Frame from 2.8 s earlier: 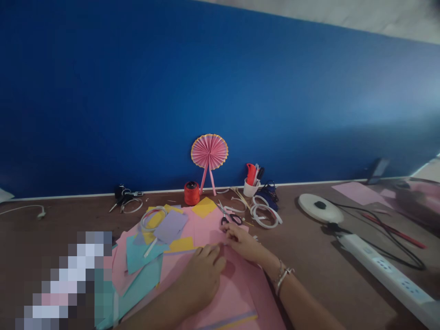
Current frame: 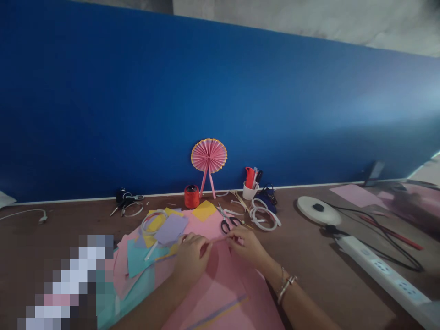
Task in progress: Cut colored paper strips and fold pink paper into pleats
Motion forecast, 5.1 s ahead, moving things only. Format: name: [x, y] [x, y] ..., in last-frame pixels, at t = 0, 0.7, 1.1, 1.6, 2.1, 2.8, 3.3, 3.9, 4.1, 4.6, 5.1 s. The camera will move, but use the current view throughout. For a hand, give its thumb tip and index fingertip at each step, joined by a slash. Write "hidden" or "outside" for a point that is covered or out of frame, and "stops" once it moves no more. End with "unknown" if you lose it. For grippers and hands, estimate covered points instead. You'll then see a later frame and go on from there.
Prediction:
pink paper sheet with purple and yellow trim: [208, 280] [207, 279] [206, 278] [216, 232] [209, 230] [208, 238] [208, 236] [207, 233] stops
left hand: [209, 244]/[211, 249] [209, 244]/[211, 251] [208, 244]/[212, 242] [188, 215]/[188, 208] [197, 265]/[203, 252] [192, 268]/[189, 276] [193, 263]/[188, 267] [189, 262]/[187, 270] [189, 258]/[189, 266] [187, 257]/[188, 266] [186, 260]/[187, 267]
right hand: [229, 240]/[225, 243] [241, 222]/[244, 235] [230, 234]/[226, 227] [243, 222]/[243, 224] [214, 255]/[211, 258] [237, 263]/[234, 265] [229, 254]/[232, 259] [233, 254]/[236, 261] [234, 253]/[237, 259] [238, 256]/[235, 259] [237, 257]/[234, 260]

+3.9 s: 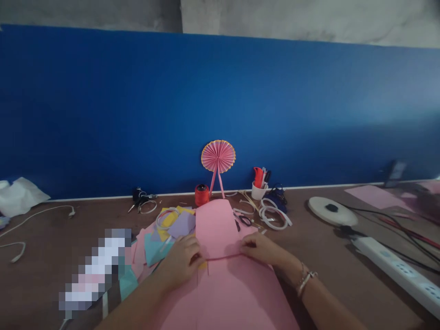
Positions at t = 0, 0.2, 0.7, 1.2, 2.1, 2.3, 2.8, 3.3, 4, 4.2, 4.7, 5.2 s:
pink paper sheet with purple and yellow trim: [217, 230] [217, 230] [217, 229] [217, 229] [216, 228] [216, 228] [216, 229] [216, 229] [216, 230] [217, 230] [215, 227] [210, 224]
left hand: [201, 257]/[199, 263] [201, 252]/[201, 260] [199, 252]/[200, 260] [198, 254]/[199, 261] [207, 265]/[217, 264] [205, 264]/[213, 267] [203, 257]/[210, 258] [202, 255]/[206, 256] [198, 255]/[203, 256] [195, 255]/[204, 258] [191, 241]/[198, 240] [205, 244]/[204, 252]
right hand: [243, 251]/[246, 258] [244, 250]/[247, 256] [248, 254]/[245, 256] [248, 254]/[245, 257] [237, 257]/[227, 261] [242, 255]/[231, 260] [242, 252]/[241, 237] [241, 253]/[242, 236] [242, 254]/[243, 234] [246, 240]/[245, 233] [234, 250]/[234, 254] [223, 257]/[219, 259]

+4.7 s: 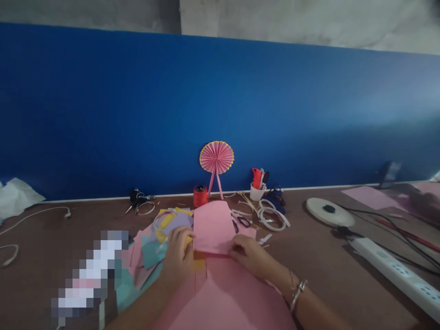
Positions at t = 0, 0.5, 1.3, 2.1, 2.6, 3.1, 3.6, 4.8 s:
left hand: [189, 243]/[196, 242] [203, 245]/[202, 254] [205, 263]/[209, 267] [196, 252]/[197, 259] [196, 255]/[197, 261] [201, 258]/[214, 258] [190, 261]/[190, 270] [201, 257]/[209, 257]
right hand: [232, 252]/[232, 256] [221, 258]/[217, 260] [232, 258]/[232, 264] [239, 253]/[241, 256] [239, 254]/[240, 257] [232, 257]/[221, 260] [244, 261]/[238, 270] [235, 249]/[232, 253]

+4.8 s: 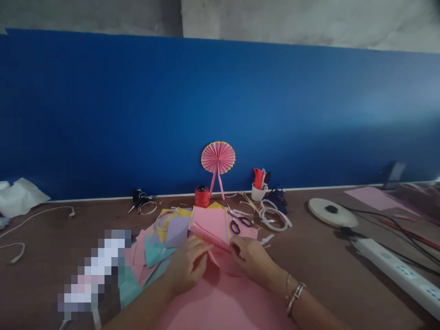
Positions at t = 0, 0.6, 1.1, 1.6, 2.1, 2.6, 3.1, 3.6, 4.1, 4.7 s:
pink paper sheet with purple and yellow trim: [210, 229] [197, 229] [194, 219] [212, 232] stops
left hand: [203, 257]/[211, 257] [195, 239]/[194, 255] [200, 249]/[209, 236] [200, 257]/[205, 260] [195, 254]/[202, 256] [194, 253]/[202, 254] [193, 255]/[200, 257] [193, 255]/[200, 259] [195, 255]/[203, 261] [196, 262]/[199, 271]
right hand: [237, 250]/[234, 253] [221, 265]/[217, 261] [225, 266]/[216, 252] [232, 257]/[227, 262] [236, 254]/[234, 258] [238, 255]/[232, 257] [239, 256]/[232, 255] [239, 256]/[232, 256] [232, 257]/[218, 258] [236, 259]/[225, 264]

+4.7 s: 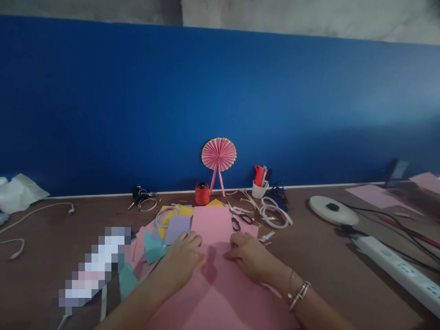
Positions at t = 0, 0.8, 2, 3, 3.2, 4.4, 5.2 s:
left hand: [196, 258]/[198, 268] [193, 248]/[199, 253] [202, 255]/[205, 260] [189, 253]/[194, 254] [189, 254]/[194, 254] [188, 254]/[195, 256] [202, 260]/[206, 263]
right hand: [236, 256]/[225, 261] [238, 247]/[231, 248] [235, 253]/[233, 261] [237, 252]/[231, 255] [237, 253]/[232, 255] [238, 255]/[230, 253] [228, 258]/[216, 260]

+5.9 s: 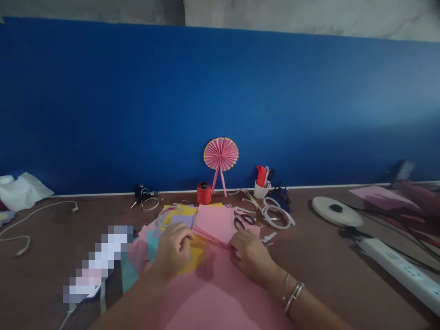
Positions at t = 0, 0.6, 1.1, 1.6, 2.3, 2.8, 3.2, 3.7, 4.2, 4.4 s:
left hand: [186, 239]/[195, 243] [201, 244]/[208, 230] [206, 257]/[209, 264] [204, 252]/[209, 254] [203, 252]/[208, 254] [202, 253]/[207, 256] [208, 258]/[215, 260] [203, 257]/[199, 266] [192, 248]/[201, 254] [199, 254]/[211, 253]
right hand: [233, 247]/[232, 253] [231, 266]/[221, 260] [238, 256]/[235, 262] [244, 253]/[239, 256] [241, 249]/[237, 252] [241, 250]/[237, 252] [237, 252]/[227, 254] [244, 257]/[241, 265] [242, 247]/[235, 247] [243, 240]/[237, 240]

